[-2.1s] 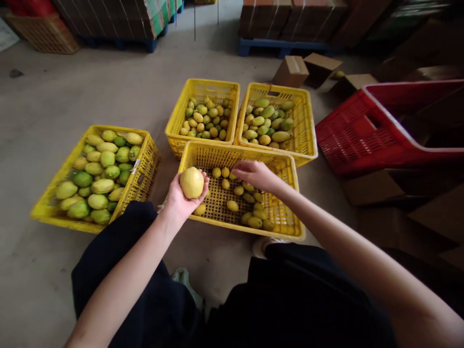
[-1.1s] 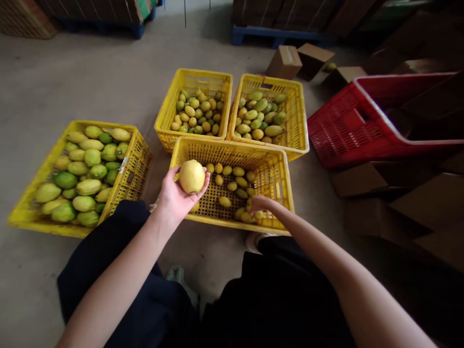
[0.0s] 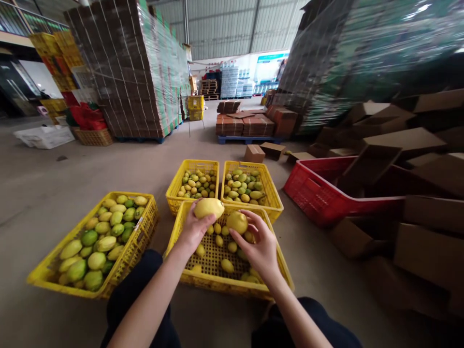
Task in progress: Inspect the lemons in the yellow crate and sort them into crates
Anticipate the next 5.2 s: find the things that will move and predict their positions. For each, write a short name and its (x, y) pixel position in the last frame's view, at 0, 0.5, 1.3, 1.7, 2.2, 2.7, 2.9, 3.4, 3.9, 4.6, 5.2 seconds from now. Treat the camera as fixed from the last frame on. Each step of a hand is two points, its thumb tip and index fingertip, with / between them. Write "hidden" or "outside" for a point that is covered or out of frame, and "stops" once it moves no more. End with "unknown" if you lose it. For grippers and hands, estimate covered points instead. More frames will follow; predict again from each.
large pale yellow lemon: (209, 209) (215, 220) (215, 217) (215, 219) (216, 219) (220, 221) (220, 221) (219, 221) (219, 221) (219, 221) (204, 223)
left hand: (217, 214)/(208, 201) (231, 233)/(223, 209) (227, 224)/(217, 206) (209, 207)/(215, 204) (208, 211)/(222, 216) (212, 207)/(223, 216) (211, 207)/(225, 219) (210, 206)/(229, 221) (210, 206)/(229, 220) (211, 207)/(226, 218) (201, 206)/(206, 205)
right hand: (232, 229)/(239, 212) (233, 225)/(241, 208) (240, 215)/(248, 210) (240, 208)/(235, 215) (239, 214)/(235, 218) (242, 215)/(238, 218) (242, 215)/(238, 218) (242, 214)/(237, 218) (241, 213)/(237, 218) (240, 213)/(233, 214) (231, 214)/(231, 204)

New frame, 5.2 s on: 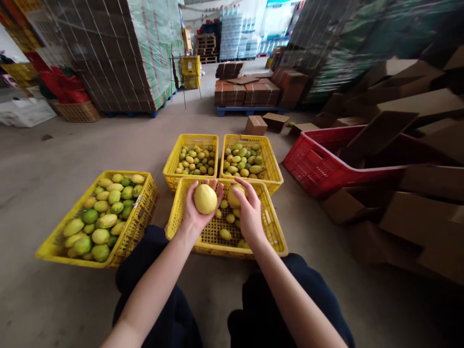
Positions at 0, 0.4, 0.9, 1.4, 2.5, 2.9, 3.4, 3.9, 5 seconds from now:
large pale yellow lemon: (205, 199) (208, 207) (210, 218) (224, 206) (223, 205) (223, 202) (238, 202) stops
smaller yellow lemon: (235, 196) (219, 194) (202, 191) (201, 202) (206, 202) (204, 202) (213, 201) (211, 200) (214, 199)
left hand: (201, 183)/(207, 181) (204, 188)/(219, 182) (194, 179)/(201, 180) (189, 184)/(206, 196) (192, 180)/(211, 193) (195, 184)/(209, 191) (210, 192)/(216, 189) (208, 193)/(216, 189) (209, 193)/(221, 194)
right hand: (234, 189)/(233, 179) (195, 218)/(204, 190) (209, 218)/(203, 204) (224, 206)/(218, 194) (230, 193)/(220, 192) (213, 200)/(215, 191) (238, 187)/(237, 186) (242, 191)/(233, 193) (242, 196)/(236, 196)

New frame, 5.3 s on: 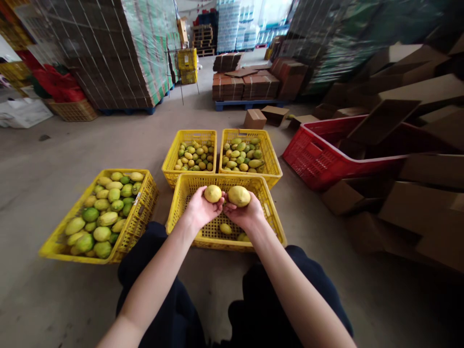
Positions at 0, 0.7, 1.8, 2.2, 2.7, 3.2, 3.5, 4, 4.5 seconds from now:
left hand: (208, 187)/(219, 189) (212, 187)/(219, 187) (219, 190)/(220, 189) (225, 201)/(220, 192) stops

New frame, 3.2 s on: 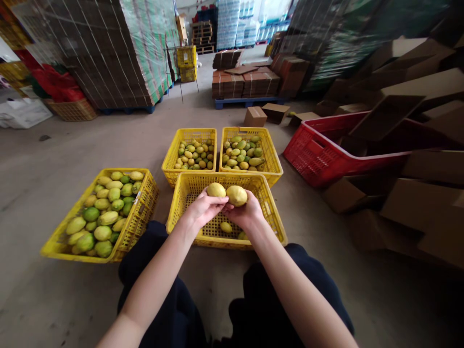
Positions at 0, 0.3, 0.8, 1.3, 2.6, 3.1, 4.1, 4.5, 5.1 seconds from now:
large pale yellow lemon: (236, 195) (236, 195) (236, 196) (236, 196) (230, 203) (232, 203) (234, 201) (235, 198) (241, 197)
smaller yellow lemon: (216, 191) (216, 192) (216, 191) (215, 190) (212, 198) (211, 198) (207, 189) stops
left hand: (227, 201)/(219, 189) (227, 201)/(219, 189) (227, 201)/(220, 189) (226, 199)/(221, 188) (206, 182)/(210, 182) (206, 185)/(208, 188) (201, 177)/(209, 181) (200, 176)/(215, 179) (201, 176)/(209, 180)

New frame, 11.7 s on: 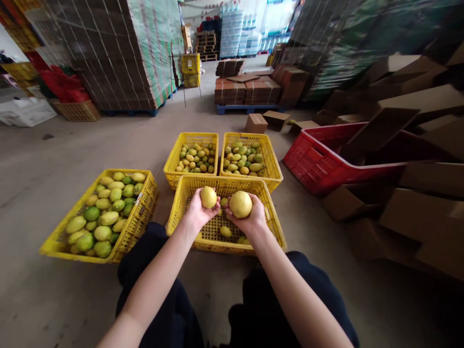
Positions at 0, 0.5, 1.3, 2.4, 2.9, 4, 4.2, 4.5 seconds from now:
large pale yellow lemon: (241, 204) (245, 199) (227, 198) (228, 204) (227, 205) (227, 198) stops
left hand: (205, 189)/(212, 189) (203, 189)/(212, 190) (201, 186)/(209, 188) (198, 181)/(209, 193) (194, 182)/(209, 197) (199, 184)/(210, 186) stops
right hand: (245, 194)/(238, 194) (249, 187)/(241, 190) (224, 198)/(226, 187) (215, 217)/(224, 194) (216, 219)/(222, 194) (218, 206)/(225, 189) (221, 200)/(225, 192) (226, 190)/(217, 199)

